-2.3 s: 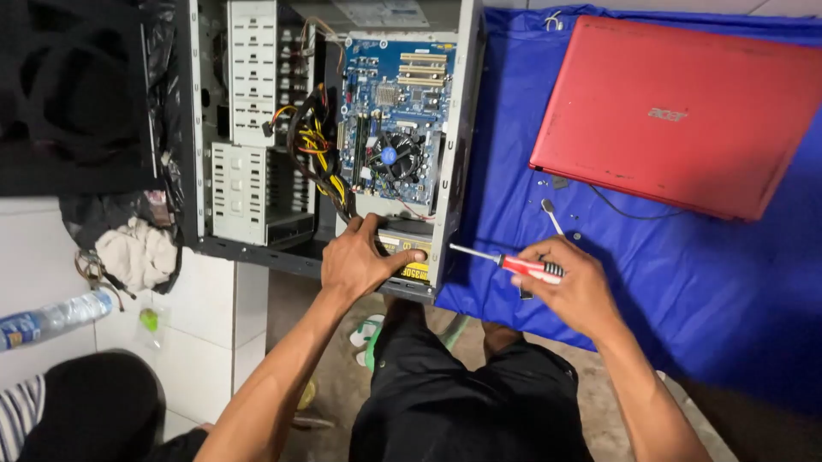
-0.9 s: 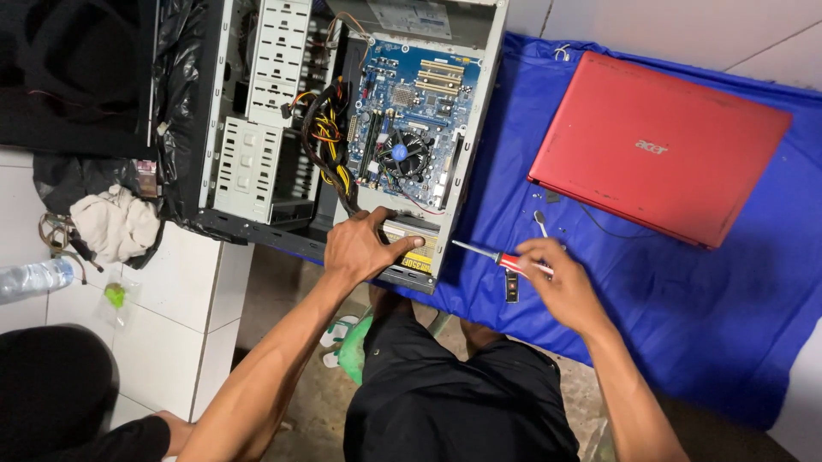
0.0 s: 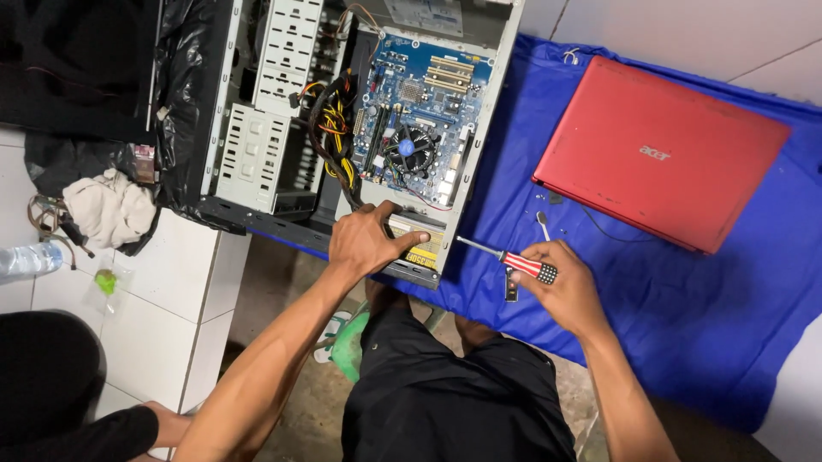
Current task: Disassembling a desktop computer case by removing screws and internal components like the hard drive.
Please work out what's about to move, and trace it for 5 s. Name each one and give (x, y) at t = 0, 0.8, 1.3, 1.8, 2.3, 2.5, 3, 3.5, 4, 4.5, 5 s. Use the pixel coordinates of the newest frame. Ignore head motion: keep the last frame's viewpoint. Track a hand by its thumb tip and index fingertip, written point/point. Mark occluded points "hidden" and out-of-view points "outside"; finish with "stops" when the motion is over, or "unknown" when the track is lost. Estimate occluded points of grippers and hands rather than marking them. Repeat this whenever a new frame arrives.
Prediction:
red and white flag-pattern screwdriver: (509, 258) (509, 258) (508, 258) (507, 255) (505, 258) (507, 255) (506, 255) (503, 254) (537, 256) (523, 266) (487, 263)
black and yellow power cable bundle: (333, 136) (333, 136) (333, 136) (333, 136) (333, 136) (333, 136) (333, 136) (333, 136) (333, 136) (333, 154) (322, 157)
left hand: (422, 236)/(396, 215) (422, 236)/(395, 218) (422, 233)/(395, 217) (420, 230)/(396, 217) (420, 230)/(395, 218) (420, 231)/(394, 219) (419, 232)/(394, 219) (418, 238)/(393, 219) (389, 211)/(370, 183) (335, 95)/(336, 65) (293, 113)/(324, 79)
right hand: (514, 271)/(524, 251) (514, 274)/(522, 256) (517, 269)/(517, 256) (522, 262)/(519, 259) (514, 264)/(515, 252) (517, 269)/(521, 252) (510, 271)/(513, 252) (507, 267)/(507, 248) (556, 270)/(554, 254) (499, 293)/(513, 265) (410, 246)/(414, 230)

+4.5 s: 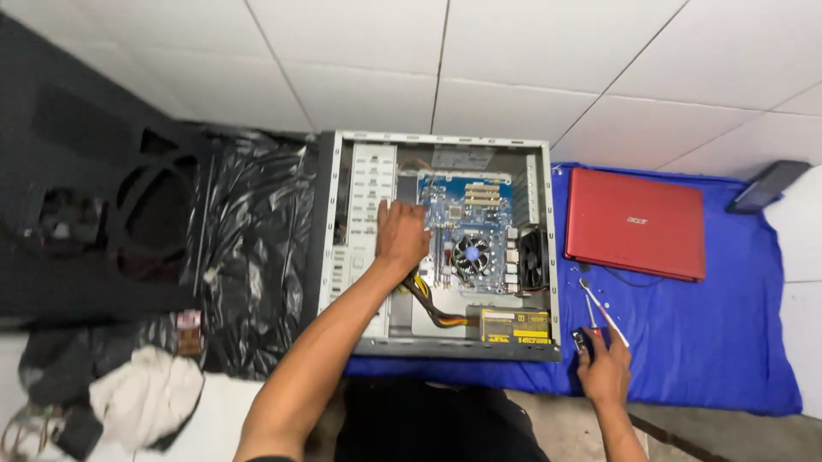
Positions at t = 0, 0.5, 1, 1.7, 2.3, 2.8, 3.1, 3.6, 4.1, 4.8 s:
pink and white toothbrush: (605, 313) (605, 313) (605, 313) (595, 300) (611, 317) (508, 295) (454, 287) (434, 293) (429, 286) (437, 282)
black and yellow power cable bundle: (416, 282) (417, 286) (458, 289) (418, 278) (413, 278) (417, 299) (414, 293) (415, 295) stops
left hand: (429, 234)/(422, 213) (404, 257)/(430, 225) (449, 309)/(448, 296) (425, 273)/(441, 260) (417, 281)/(439, 261) (400, 291)/(443, 276) (403, 284)/(424, 270) (403, 276)/(426, 252) (412, 273)/(430, 247) (423, 260)/(438, 260)
right hand: (586, 356)/(587, 328) (568, 330)/(569, 316) (457, 270)/(446, 260) (593, 325)/(600, 312) (611, 335)/(617, 330) (520, 311)/(513, 299) (467, 307)/(464, 296) (442, 316)/(439, 304) (439, 312)/(438, 299) (445, 301)/(444, 287)

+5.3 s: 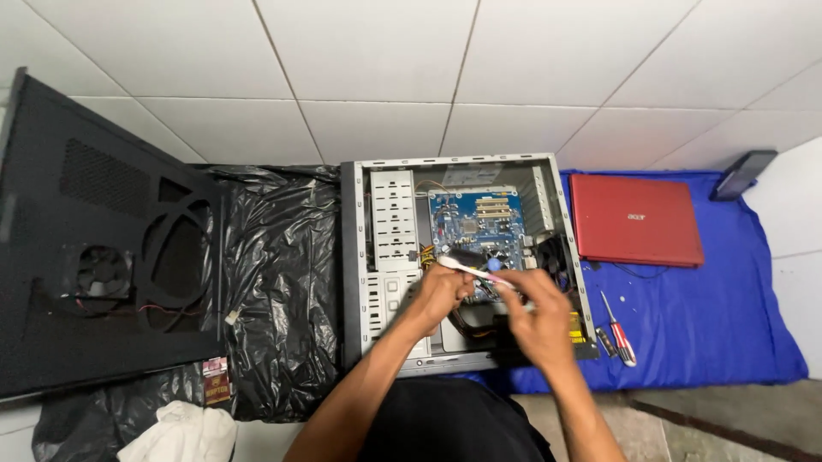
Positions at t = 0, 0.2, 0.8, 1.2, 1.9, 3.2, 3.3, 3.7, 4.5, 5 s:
pink and white toothbrush: (483, 275) (507, 275) (530, 272) (550, 276) (536, 276) (531, 291) (522, 297) (483, 312) (435, 309) (454, 343)
black and yellow power cable bundle: (456, 308) (451, 302) (457, 304) (473, 296) (476, 293) (449, 286) (446, 288) (436, 284) stops
left hand: (473, 280)/(475, 284) (459, 277)/(464, 277) (461, 283)/(471, 286) (479, 288)/(486, 279) (485, 292)/(488, 280) (460, 271)/(447, 239) (457, 272)/(438, 233) (403, 274)/(414, 251) (353, 296)/(344, 270) (349, 296)/(342, 274)
right hand: (498, 287)/(493, 277) (519, 288)/(515, 278) (543, 290)/(538, 279) (566, 295)/(565, 286) (548, 290)/(549, 285) (541, 315)/(539, 304) (531, 319)/(529, 310) (499, 320)/(489, 309) (442, 312)/(433, 308) (464, 345)/(457, 344)

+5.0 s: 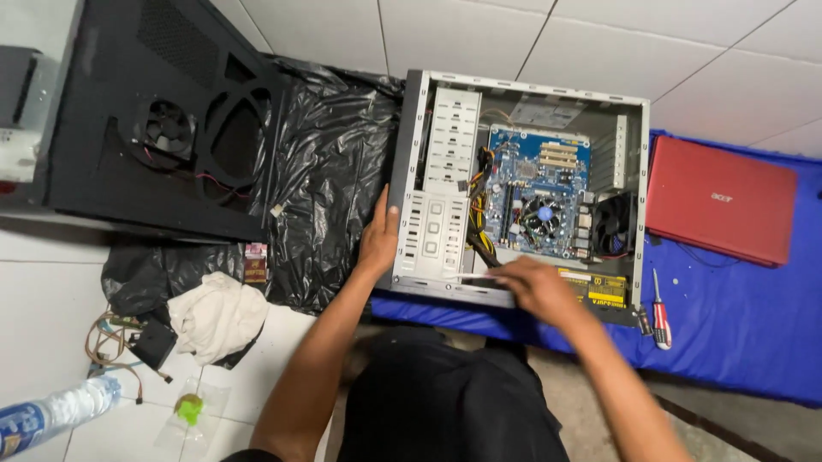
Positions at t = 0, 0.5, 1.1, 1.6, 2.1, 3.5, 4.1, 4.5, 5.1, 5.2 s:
pink and white toothbrush: (487, 276) (477, 265) (501, 237) (471, 247) (471, 245) (555, 246) (543, 251) (531, 249) (466, 311) (471, 312)
left hand: (391, 206)/(388, 185) (391, 238)/(379, 234) (392, 242)/(386, 246) (390, 244)/(386, 248) (369, 285)/(377, 253) (352, 277)/(361, 257) (350, 273)/(357, 258) (369, 280)/(379, 254) (363, 279)/(369, 265) (362, 277)/(371, 269)
right hand: (497, 281)/(489, 278) (494, 271)/(486, 266) (500, 269)/(501, 255) (475, 281)/(478, 273) (476, 273)/(474, 264) (552, 272)/(558, 271) (545, 276)/(550, 271) (534, 273)/(542, 270) (473, 310)/(479, 303) (457, 307)/(482, 306)

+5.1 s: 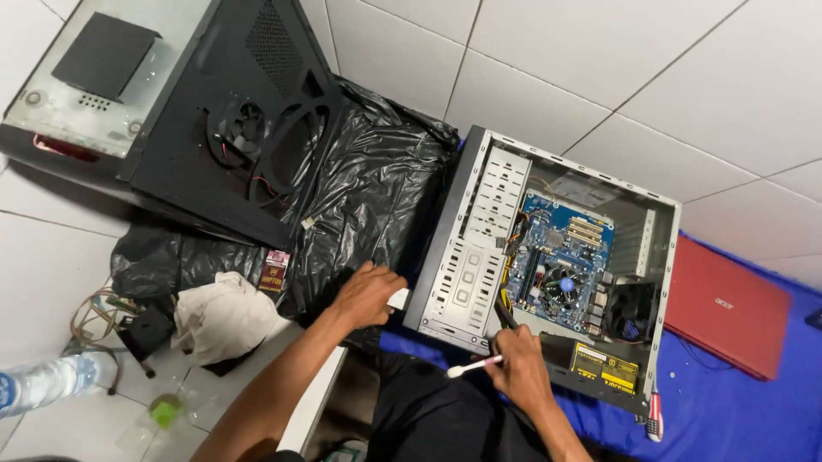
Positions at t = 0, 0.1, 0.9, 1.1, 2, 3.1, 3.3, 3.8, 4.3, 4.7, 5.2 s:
pink and white toothbrush: (483, 363) (490, 365) (509, 383) (507, 384) (496, 341) (486, 321) (484, 317) (475, 303) (475, 303) (475, 306) (484, 305)
silver optical drive: (397, 298) (400, 301) (383, 312) (365, 309) (332, 315) (388, 327) (367, 319) (371, 318) (376, 314) (388, 315) (392, 315)
left hand: (383, 309)/(393, 296) (384, 306)/(396, 300) (356, 314)/(380, 297) (337, 315)/(363, 297) (323, 329)/(330, 299) (370, 327)/(383, 292) (343, 344)/(352, 306) (356, 332)/(368, 308) (362, 324)/(373, 303) (378, 327)/(389, 305) (385, 329)/(396, 308)
right hand: (490, 363)/(500, 358) (477, 357)/(505, 362) (494, 377)/(524, 376) (499, 377)/(522, 379) (505, 351)/(522, 343) (419, 333)/(425, 300) (384, 330)/(393, 302) (479, 319)/(493, 307) (481, 323)/(485, 317) (474, 324)/(483, 316) (492, 320)/(499, 319)

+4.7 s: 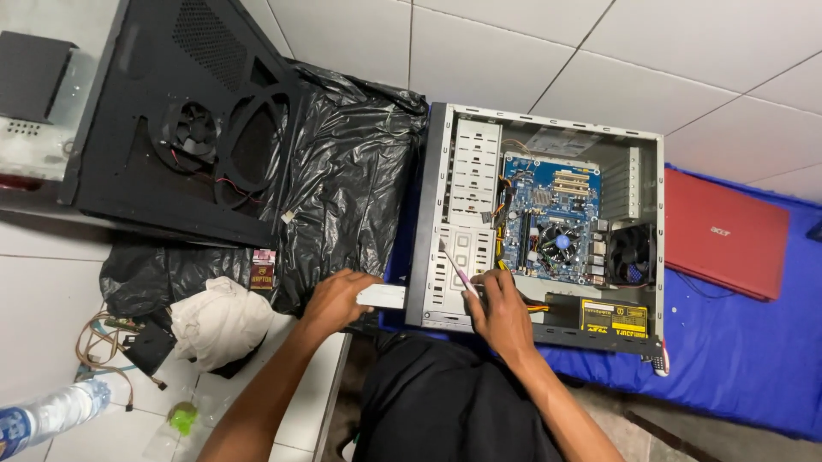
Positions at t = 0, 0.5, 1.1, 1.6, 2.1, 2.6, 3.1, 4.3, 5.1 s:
pink and white toothbrush: (461, 275) (471, 272) (489, 266) (490, 266) (490, 268) (490, 270) (492, 276) (536, 272) (701, 338)
silver optical drive: (379, 296) (385, 296) (389, 294) (399, 298) hidden hidden hidden hidden hidden
left hand: (371, 309)/(379, 286) (379, 310)/(387, 288) (392, 320)/(375, 271) (391, 330)/(396, 274) (399, 335)/(406, 278) (396, 324)/(406, 283) (392, 323)/(405, 285) (390, 286)/(390, 272) (520, 274)/(512, 239)
right hand: (464, 293)/(472, 283) (481, 285)/(488, 283) (494, 285)/(502, 279) (497, 284)/(506, 278) (495, 287)/(503, 280) (497, 286)/(506, 280) (502, 301)/(510, 294) (538, 294)/(534, 290) (699, 358)/(696, 346)

